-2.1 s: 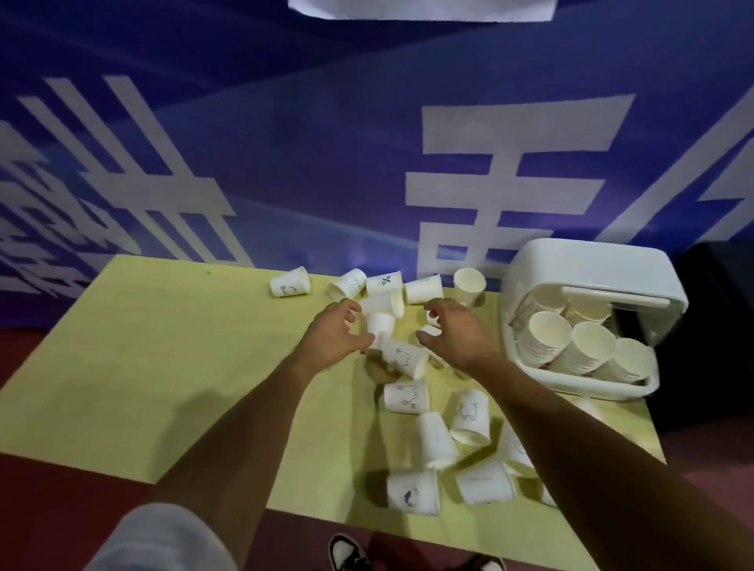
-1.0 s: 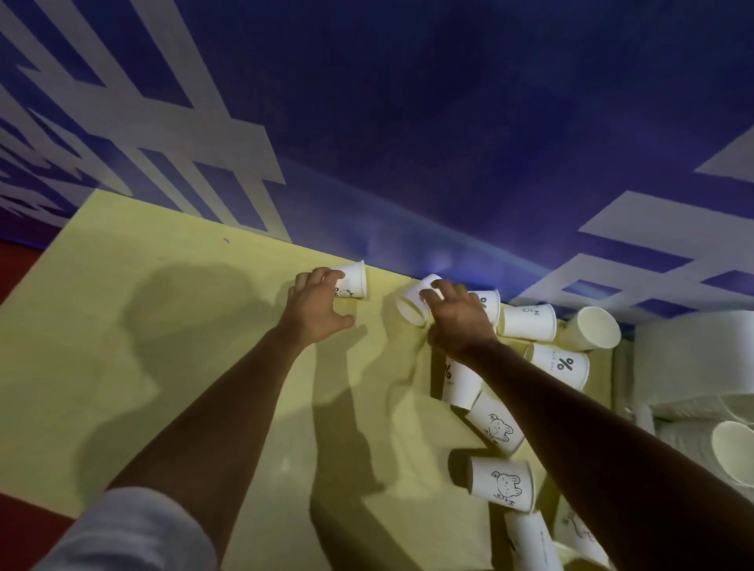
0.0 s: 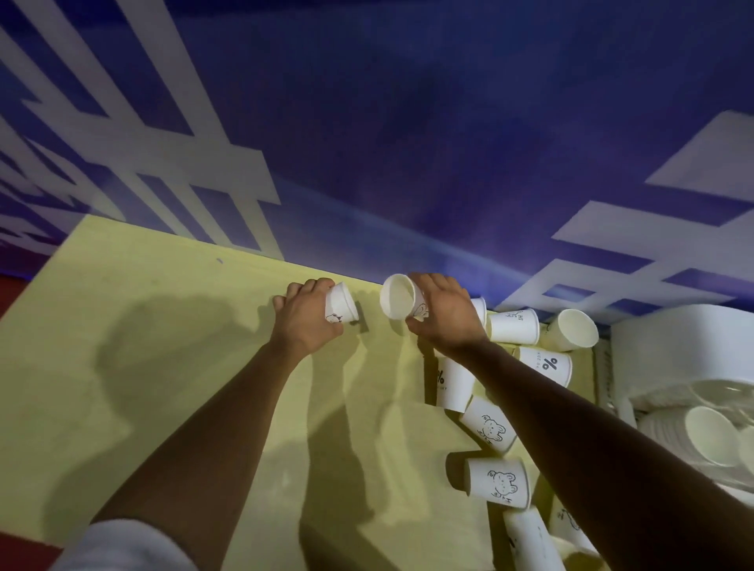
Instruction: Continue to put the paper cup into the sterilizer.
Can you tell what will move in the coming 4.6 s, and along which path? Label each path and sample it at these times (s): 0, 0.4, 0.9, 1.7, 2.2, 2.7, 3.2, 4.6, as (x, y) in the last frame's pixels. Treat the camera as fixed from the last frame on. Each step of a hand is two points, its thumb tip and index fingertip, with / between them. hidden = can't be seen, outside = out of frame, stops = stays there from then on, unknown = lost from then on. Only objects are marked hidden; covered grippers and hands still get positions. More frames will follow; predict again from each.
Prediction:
white paper cup with black drawing: (341, 304) (377, 333) (543, 399) outside outside outside outside hidden
white printed paper cup: (403, 298) (458, 336) (649, 407) outside outside outside hidden hidden
left hand: (337, 322)/(331, 285) (379, 360)/(367, 311) (559, 453)/(529, 377) outside outside outside outside outside/(729, 462)
right hand: (406, 320)/(410, 277) (462, 372)/(469, 321) (662, 463)/(676, 397) outside outside outside outside outside

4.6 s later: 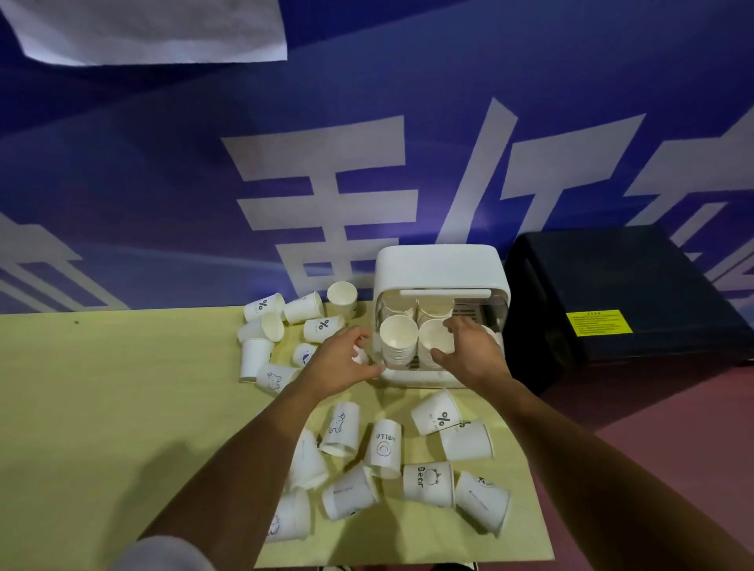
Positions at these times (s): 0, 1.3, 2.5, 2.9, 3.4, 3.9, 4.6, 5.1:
white paper cup with percent sign: (254, 358) (250, 353) (255, 336) (321, 327) (424, 352) (438, 375) (455, 372) (488, 335)
white paper cup with blue logo: (305, 354) (305, 357) (309, 341) (384, 333) (490, 331) (482, 338) (484, 336) hidden
left hand: (385, 368)/(373, 336) (250, 362)/(238, 347) (260, 349)/(241, 323) (331, 341)/(308, 308) (436, 376)/(414, 336) (438, 397)/(430, 352) (466, 387)/(451, 367) (459, 390)/(445, 364)
right hand: (431, 350)/(446, 322) (305, 373)/(318, 347) (303, 361)/(329, 329) (380, 349)/(405, 313) (484, 344)/(501, 305) (478, 352)/(496, 317) (459, 351)/(471, 339) (486, 329)/(503, 311)

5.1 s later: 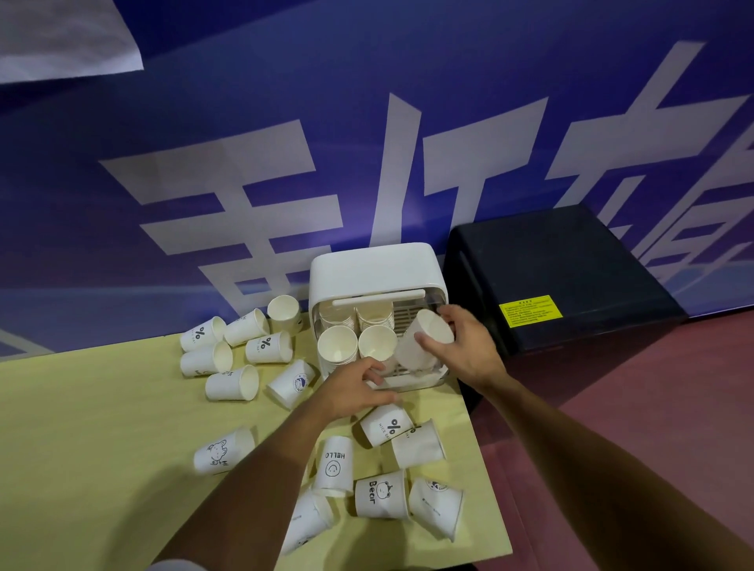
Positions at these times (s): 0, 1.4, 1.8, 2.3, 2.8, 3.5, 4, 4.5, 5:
white paper cup with percent sign: (385, 424) (385, 424) (385, 424) (389, 413) (390, 412) (377, 398) (374, 396) (380, 399) (382, 398)
white paper cup with small print: (417, 445) (417, 445) (417, 445) (414, 443) (422, 435) (436, 324) (435, 307) (435, 322) (428, 331)
left hand: (400, 398)/(387, 371) (385, 428)/(373, 401) (392, 428)/(379, 400) (392, 433)/(378, 401) (390, 433)/(378, 397) (377, 423)/(368, 382) (367, 420)/(366, 382) (376, 422)/(374, 384) (377, 420)/(376, 383)
right hand: (418, 333)/(438, 310) (422, 385)/(437, 352) (428, 407)/(439, 376) (423, 459)/(430, 410) (431, 454)/(435, 408) (427, 334)/(449, 303) (424, 315)/(449, 290) (424, 338)/(452, 301) (414, 350)/(441, 312)

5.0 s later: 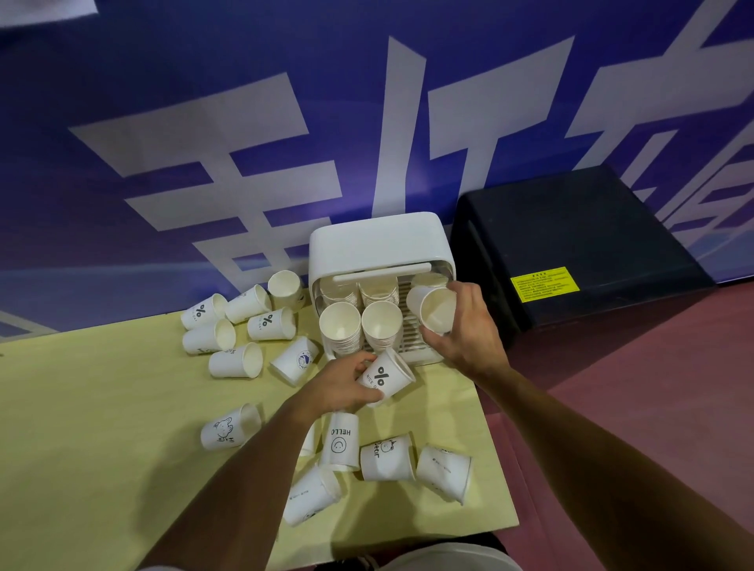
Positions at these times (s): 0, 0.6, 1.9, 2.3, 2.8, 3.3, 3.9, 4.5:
white paper cup with percent sign: (386, 376) (388, 373) (391, 380) (406, 368) (441, 307) (423, 323) stops
white paper cup with small print: (434, 307) (430, 319) (420, 325) (420, 325) hidden hidden hidden hidden
left hand: (382, 398)/(380, 360) (384, 395)/(380, 360) (389, 402)/(383, 373) (407, 390)/(402, 359) (401, 390)/(390, 365) (397, 391)/(384, 370) (387, 391)/(374, 370) (387, 395)/(376, 374)
right hand: (419, 327)/(448, 286) (418, 340)/(436, 294) (418, 329)/(426, 318) (406, 357)/(420, 342) (426, 318)/(453, 289) (413, 340)/(434, 307) (411, 336)/(423, 301) (426, 342)/(437, 312)

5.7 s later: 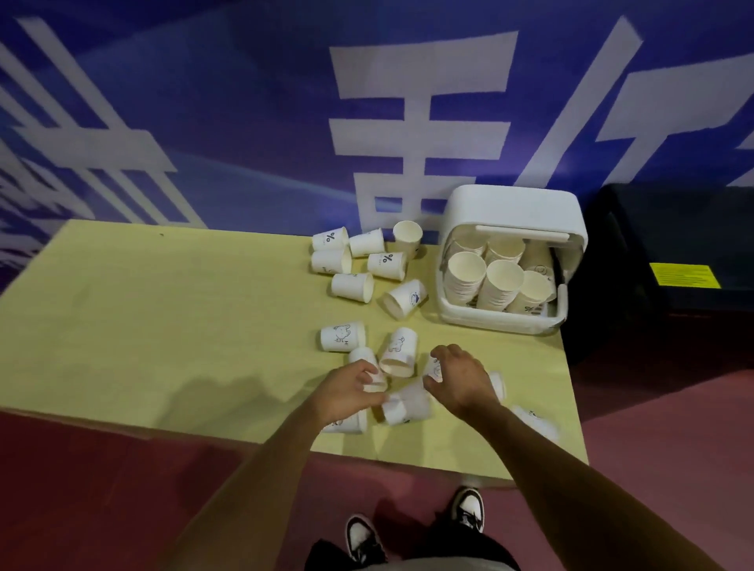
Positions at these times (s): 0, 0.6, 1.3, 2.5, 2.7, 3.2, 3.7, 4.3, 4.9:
white paper cup with blue logo: (348, 421) (345, 412) (355, 372) (496, 316) (491, 317) (492, 319) (510, 321) (555, 271) (533, 282)
white paper cup with small lettering: (406, 405) (395, 407) (414, 362) (552, 280) (543, 279) (540, 275) (545, 277) hidden hidden
left hand: (391, 398)/(381, 375) (342, 435)/(349, 393) (355, 388)/(353, 356) (501, 331)/(489, 302) (495, 329)/(488, 305) (497, 325)/(486, 308) (520, 324)/(513, 313) (513, 323)/(501, 316) (497, 320)/(487, 314)
right hand: (425, 376)/(434, 354) (429, 435)/(413, 403) (408, 380)/(429, 349) (551, 293)/(576, 272) (542, 293)/(564, 264) (535, 285)/(544, 269) (524, 300)/(530, 302) (551, 272)/(578, 253) (531, 285)/(557, 262)

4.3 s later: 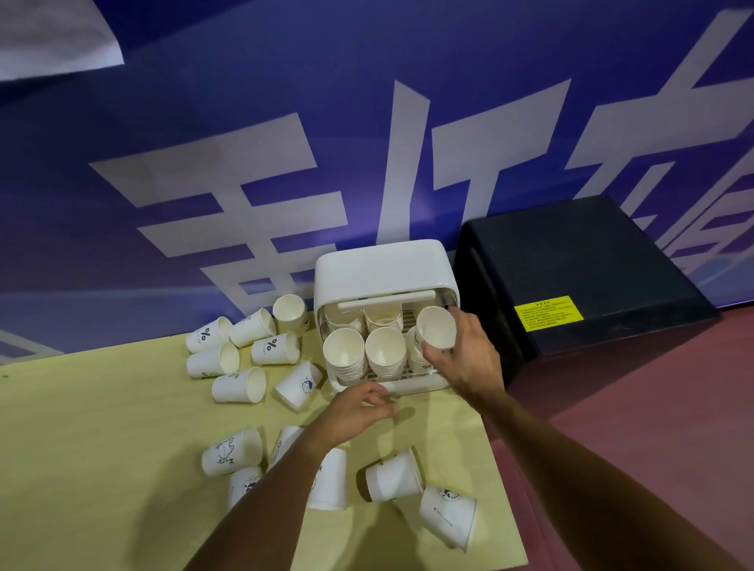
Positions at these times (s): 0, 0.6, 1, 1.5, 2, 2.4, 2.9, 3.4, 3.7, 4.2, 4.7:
white paper cup with blue logo: (434, 331) (422, 339) (423, 344) (423, 344) (423, 344) (423, 344) (423, 344) (423, 344) hidden hidden hidden
white paper cup with Beer print: (394, 476) (394, 476) (394, 476) (394, 476) (399, 475) (401, 471) (407, 455) (379, 405) (388, 408) (383, 410) (397, 401)
white paper cup with blue logo and lettering: (448, 516) (448, 516) (448, 516) (448, 516) (439, 510) (440, 507) (459, 452) (440, 368) (427, 342) (423, 337) (420, 342)
left hand: (399, 407)/(391, 395) (386, 403)/(379, 393) (396, 416)/(388, 403) (407, 470)/(398, 446) (394, 513)/(385, 450) (396, 503)/(388, 445) (403, 482)/(397, 434) (383, 439)/(366, 391) (393, 435)/(378, 390) (386, 434)/(374, 399) (402, 420)/(393, 389)
right hand: (423, 342)/(448, 311) (414, 351)/(437, 317) (426, 365)/(442, 334) (441, 445)/(454, 415) (442, 535)/(463, 496) (447, 532)/(467, 496) (462, 483)/(486, 444) (436, 390)/(459, 347) (433, 358)/(440, 314) (424, 360)/(427, 312) (395, 384)/(408, 369)

